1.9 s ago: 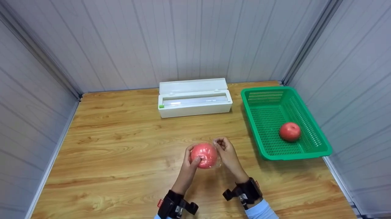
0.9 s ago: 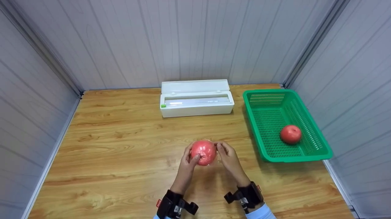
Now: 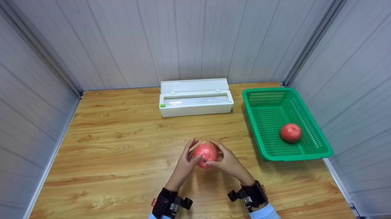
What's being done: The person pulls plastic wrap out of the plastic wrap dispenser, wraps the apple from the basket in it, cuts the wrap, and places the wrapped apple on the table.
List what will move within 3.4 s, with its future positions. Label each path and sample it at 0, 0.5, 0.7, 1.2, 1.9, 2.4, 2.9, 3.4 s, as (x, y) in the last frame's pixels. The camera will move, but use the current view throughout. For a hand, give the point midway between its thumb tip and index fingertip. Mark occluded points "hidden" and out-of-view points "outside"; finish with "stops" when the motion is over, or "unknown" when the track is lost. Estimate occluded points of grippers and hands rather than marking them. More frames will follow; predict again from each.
red apple wrapped in plastic film: (205, 155) (202, 155) (202, 155) (203, 155) (205, 156) (213, 150) (243, 145) hidden
left hand: (198, 146) (195, 147) (194, 146) (195, 146) (195, 147) (207, 143) (237, 137) unknown
right hand: (205, 150) (214, 144) (216, 146) (216, 145) (214, 145) (215, 147) (240, 143) unknown

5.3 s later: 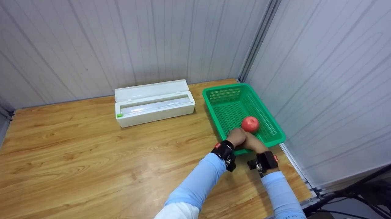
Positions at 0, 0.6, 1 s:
left hand: (241, 130) (235, 120) unknown

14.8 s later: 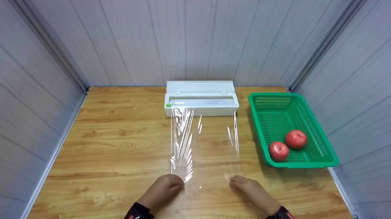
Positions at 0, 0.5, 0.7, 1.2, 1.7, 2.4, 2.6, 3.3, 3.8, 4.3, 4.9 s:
red apple: (295, 139) (295, 139) (295, 139) (295, 139) (295, 139) (295, 139) (295, 139) (292, 139) (294, 135) (282, 121) (245, 140)
right hand: (233, 186) (231, 186) (231, 188) (232, 191) (235, 193) (279, 143) (291, 133) (286, 134) (291, 129) (280, 116) (239, 136)

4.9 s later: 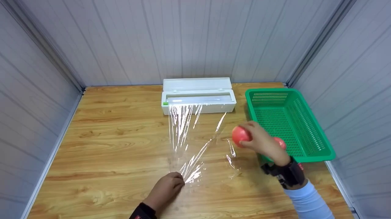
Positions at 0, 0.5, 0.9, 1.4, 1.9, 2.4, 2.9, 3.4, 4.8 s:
red apple: (242, 136) (211, 161) (207, 164) stops
right hand: (237, 133) (207, 158) (201, 163) (229, 170) (236, 172) (234, 174) (234, 171) (231, 171) (234, 168)

